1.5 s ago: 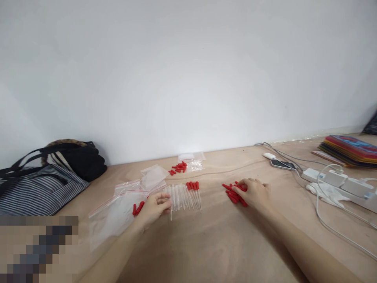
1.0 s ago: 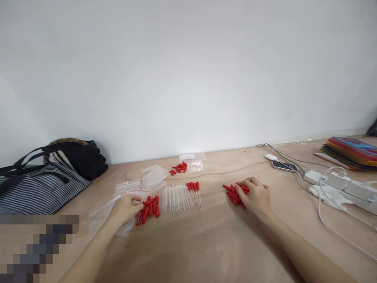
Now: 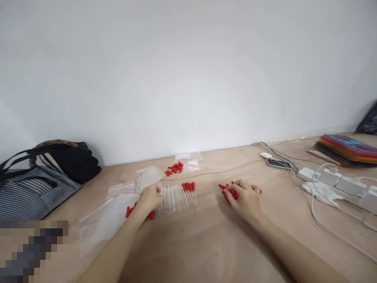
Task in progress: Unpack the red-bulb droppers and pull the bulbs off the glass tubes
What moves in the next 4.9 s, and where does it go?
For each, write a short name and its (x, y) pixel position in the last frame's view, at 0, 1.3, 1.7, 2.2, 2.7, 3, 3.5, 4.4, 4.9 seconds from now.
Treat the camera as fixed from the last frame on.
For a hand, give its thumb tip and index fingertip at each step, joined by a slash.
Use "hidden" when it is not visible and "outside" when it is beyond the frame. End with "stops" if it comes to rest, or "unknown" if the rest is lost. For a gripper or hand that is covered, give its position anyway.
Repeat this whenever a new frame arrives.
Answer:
clear glass dropper tube: (193, 200) (193, 200) (193, 200) (193, 200) (195, 211) (196, 220) (200, 236) (153, 210) (155, 204)
red rubber dropper bulb: (190, 186) (190, 186) (190, 186) (190, 186) (190, 185) (195, 197) (209, 225) (215, 202) hidden
left hand: (159, 197)/(160, 194) (157, 194)/(159, 191) (154, 192)/(156, 191) (160, 197)/(163, 197) (197, 194)/(193, 195) (201, 194)/(198, 194) (201, 235)/(197, 247) (160, 201)/(154, 210) (161, 199)/(158, 201)
right hand: (228, 190)/(227, 192) (227, 191)/(226, 193) (227, 191)/(226, 193) (227, 191)/(225, 193) (221, 201)/(221, 204) (221, 200)/(220, 202) (210, 224)/(204, 224) (218, 201)/(215, 201) (233, 185)/(232, 186)

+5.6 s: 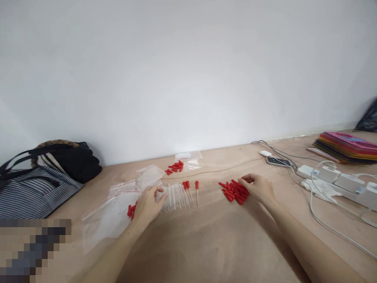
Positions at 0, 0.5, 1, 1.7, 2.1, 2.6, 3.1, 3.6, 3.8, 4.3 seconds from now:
clear glass dropper tube: (197, 199) (197, 199) (197, 199) (202, 191) (194, 224) (210, 203) (199, 198) (178, 192) (176, 192) hidden
red rubber dropper bulb: (197, 185) (197, 185) (197, 185) (193, 185) (183, 227) (135, 204) hidden hidden hidden hidden
left hand: (164, 194)/(162, 193) (170, 202)/(169, 205) (168, 203)/(168, 206) (170, 204)/(171, 204) (183, 228)/(191, 223) (135, 209)/(140, 208) (133, 202)/(131, 204) (176, 209)/(173, 192) (176, 211)/(173, 192) (177, 210)/(178, 193)
right hand: (241, 179)/(241, 181) (242, 180)/(243, 183) (206, 194)/(197, 194) (204, 194)/(204, 196) (202, 222)/(201, 226) (214, 205)/(209, 208) (198, 197)/(198, 204) (179, 189)/(179, 190) (177, 188)/(180, 189) (191, 189)/(194, 195)

